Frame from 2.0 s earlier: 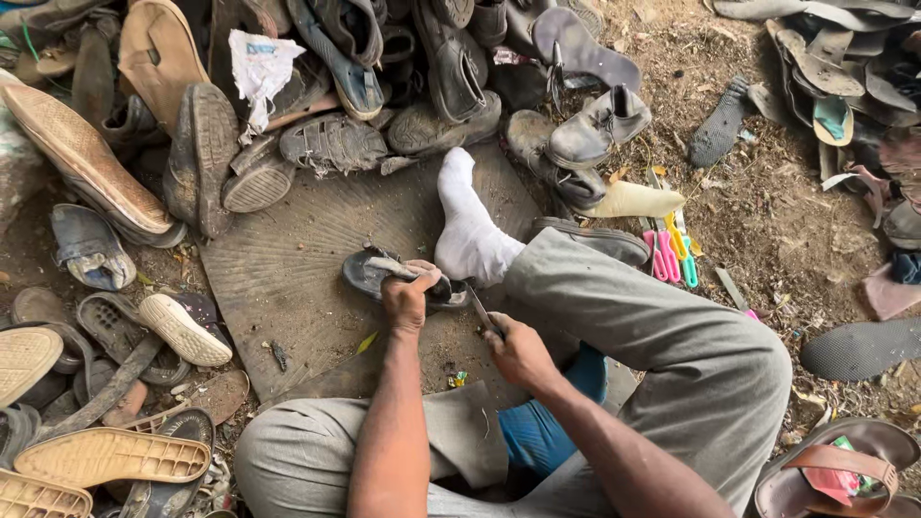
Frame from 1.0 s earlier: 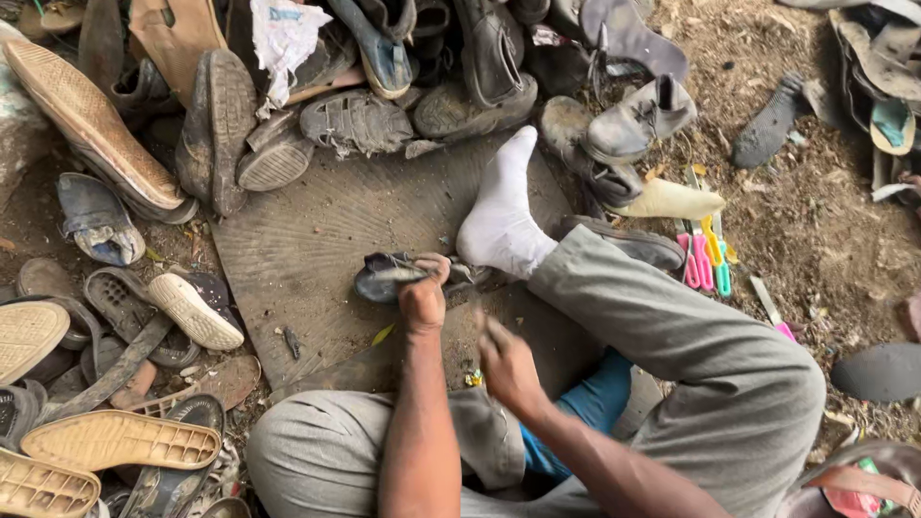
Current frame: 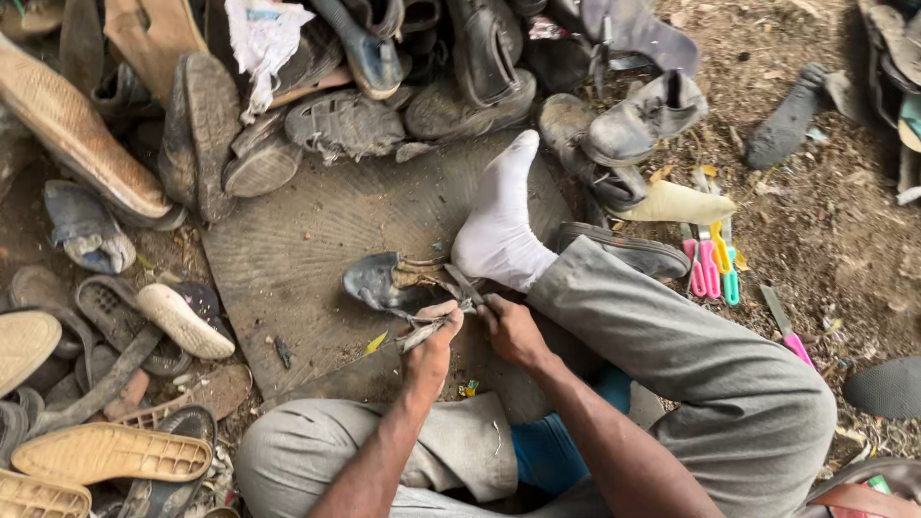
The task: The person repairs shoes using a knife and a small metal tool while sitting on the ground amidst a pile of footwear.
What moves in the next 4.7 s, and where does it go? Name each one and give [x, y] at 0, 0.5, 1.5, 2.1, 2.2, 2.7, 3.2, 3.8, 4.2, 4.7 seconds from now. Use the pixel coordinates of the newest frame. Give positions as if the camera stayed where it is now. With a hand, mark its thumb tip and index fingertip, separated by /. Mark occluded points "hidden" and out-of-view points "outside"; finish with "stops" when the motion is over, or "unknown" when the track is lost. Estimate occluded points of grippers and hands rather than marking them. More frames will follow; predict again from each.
knife with blue handle: [472, 295] [465, 305] [484, 335] [474, 320] [477, 321] [467, 352] [469, 326] [481, 348] [474, 384] [486, 466]
small worn black shoe: [403, 285] [398, 279] [409, 310] [420, 321] [425, 317] [429, 299] [442, 301] [458, 312] [464, 329] [461, 345]
left hand: [457, 317]/[454, 307] [435, 311]/[444, 315] [441, 303]/[434, 280] [450, 300]/[437, 296] [453, 300]/[441, 299] [455, 284]/[443, 286] [450, 316]/[434, 311] [468, 312]/[457, 315] [456, 313]/[462, 316] [438, 321]/[428, 324]
right hand: [479, 310]/[478, 306] [475, 320]/[472, 324] [488, 356]/[477, 338] [482, 337]/[469, 320] [482, 331]/[476, 324] [470, 362]/[465, 345] [469, 333]/[476, 340] [473, 353]/[479, 360] [459, 395]/[462, 400] [486, 472]/[485, 470]

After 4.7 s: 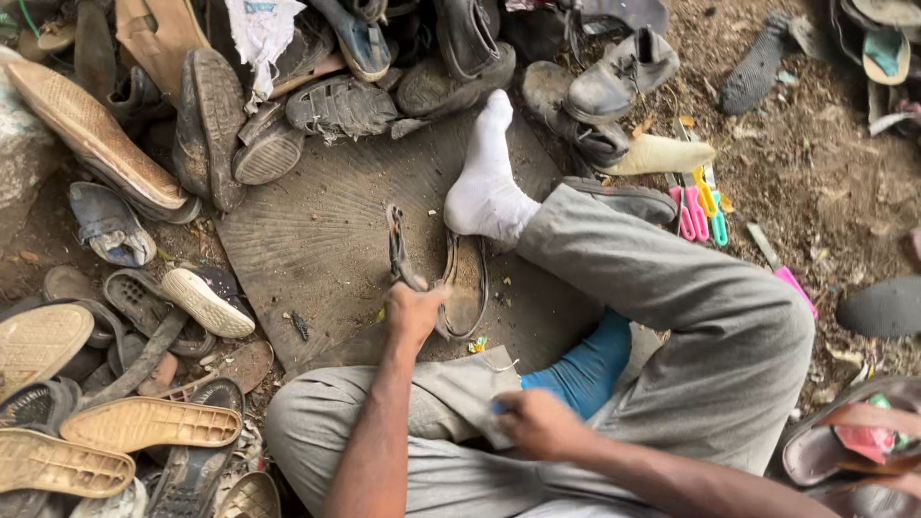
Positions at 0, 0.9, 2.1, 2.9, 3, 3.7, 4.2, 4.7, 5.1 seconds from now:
knife with blue handle: [497, 407] [444, 328] [503, 318] [488, 325] [489, 319] [497, 277] [465, 291] [460, 294] [489, 270]
small worn black shoe: [463, 285] [463, 285] [463, 285] [463, 285] [463, 285] [222, 286] hidden hidden hidden
black shoe upper strip: [401, 259] [370, 310] [416, 255] [631, 133] [680, 129] hidden hidden hidden hidden
dusty gray strapped sandal: [341, 109] [341, 109] [341, 109] [341, 109] [341, 109] [341, 109] [324, 96] [280, 157] [395, 230]
left hand: [440, 282]/[431, 288] [405, 327]/[396, 333] [471, 309]/[436, 278] [577, 209]/[587, 169] [659, 229]/[677, 175] [260, 341]/[259, 345] [273, 119]/[284, 123] [182, 144]/[190, 131] [393, 188]/[346, 155]
right hand: [497, 412]/[497, 411] [458, 343]/[452, 336] [518, 335]/[508, 312] [493, 340]/[480, 322] [498, 343]/[488, 327] [507, 303]/[501, 278] [476, 307]/[469, 289] [469, 310]/[462, 292] [493, 291]/[490, 269]

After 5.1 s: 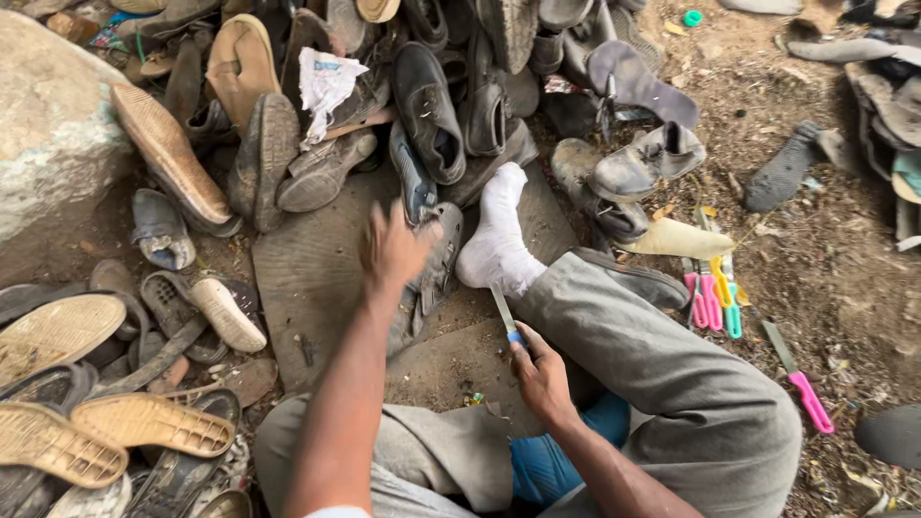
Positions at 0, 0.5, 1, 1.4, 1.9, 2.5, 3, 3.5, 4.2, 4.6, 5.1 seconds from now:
knife with blue handle: [509, 325] [505, 329] [523, 329] [516, 337] [475, 333] [432, 330] [429, 328] [525, 337] [500, 323] [497, 334] [500, 320]
dusty gray strapped sandal: [427, 273] [413, 309] [437, 327] [424, 328] [437, 314] [406, 307] [402, 304] [391, 291] [421, 304] [426, 303] [429, 300]
left hand: [433, 235]/[397, 200] [417, 320]/[413, 305] [448, 365]/[417, 301] [430, 333]/[408, 314] [438, 306]/[423, 313] [433, 366]/[412, 343] [420, 358]/[403, 347] [371, 327]/[348, 324] [434, 344]/[424, 339] [449, 339]/[432, 332] [459, 314]/[437, 308]
right hand: [511, 346]/[511, 324] [505, 350]/[506, 338] [517, 344]/[521, 334] [513, 355]/[514, 354] [450, 348]/[459, 344] [416, 342]/[423, 354] [410, 341]/[420, 350] [510, 349]/[505, 351] [505, 341]/[501, 336] [504, 349]/[509, 343] [507, 335]/[512, 331]

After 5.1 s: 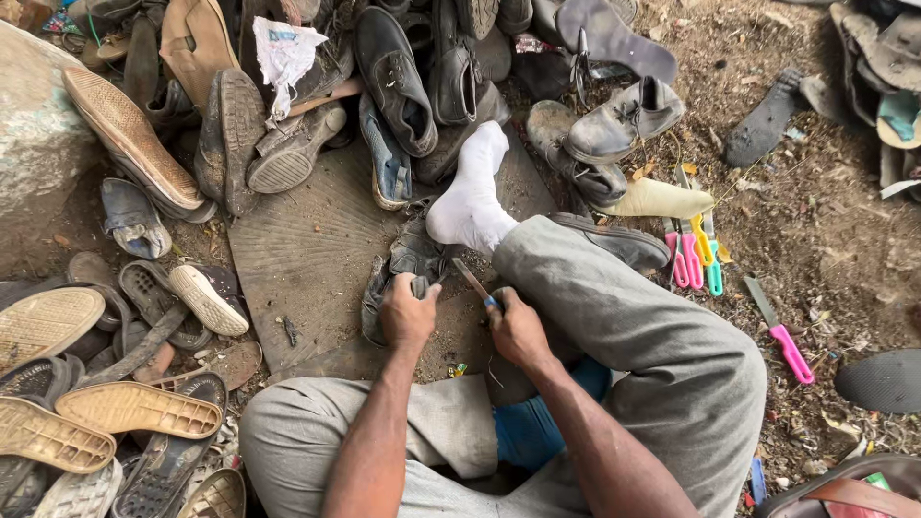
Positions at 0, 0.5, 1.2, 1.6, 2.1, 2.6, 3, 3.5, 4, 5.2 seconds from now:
knife with blue handle: [481, 291] [454, 284] [446, 291] [441, 304] [426, 309] [448, 343] [451, 349] [482, 343] [497, 365] [491, 327]
dusty gray strapped sandal: [406, 276] [400, 259] [401, 255] [405, 245] [411, 245] [413, 250] [416, 250] [448, 257] [472, 265] [414, 307]
left hand: [439, 288]/[416, 283] [426, 271]/[409, 266] [422, 272]/[406, 265] [417, 269]/[401, 263] [411, 269]/[394, 264] [419, 296]/[404, 284] [439, 332]/[421, 308] [496, 302]/[478, 305] [512, 284]/[499, 290] [488, 288]/[462, 286]
right hand: [488, 305]/[493, 301] [470, 305]/[467, 290] [453, 311]/[455, 309] [446, 310]/[446, 311] [427, 322]/[430, 326] [448, 349]/[451, 351] [448, 352]/[452, 362] [479, 353]/[487, 357] [489, 386]/[499, 383] [493, 338]/[499, 331]

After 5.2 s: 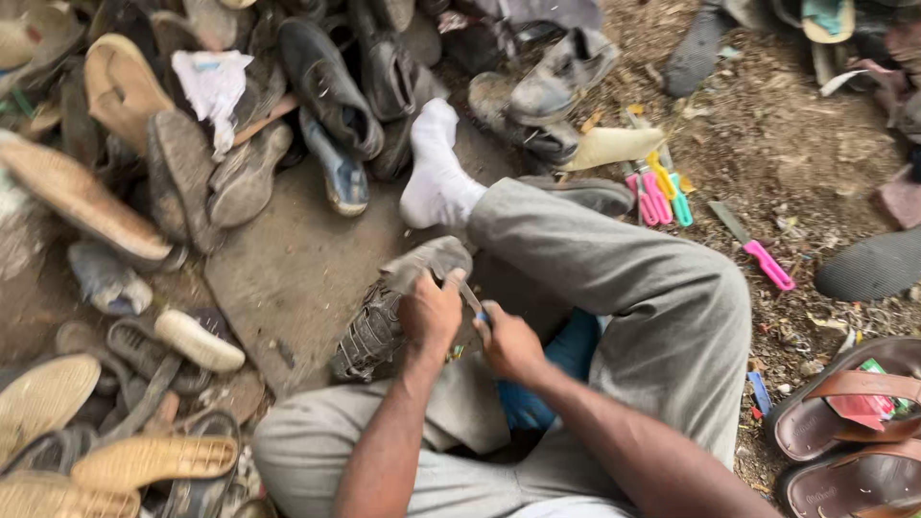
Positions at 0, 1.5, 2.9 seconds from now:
knife with blue handle: [476, 307] [428, 314] [417, 279]
dusty gray strapped sandal: [396, 305] [357, 293] [366, 265]
left hand: [463, 270]/[440, 273] [351, 265]/[357, 269] [402, 271]/[390, 282]
right hand: [480, 317]/[485, 309] [431, 332]/[437, 327] [424, 291]/[425, 288]

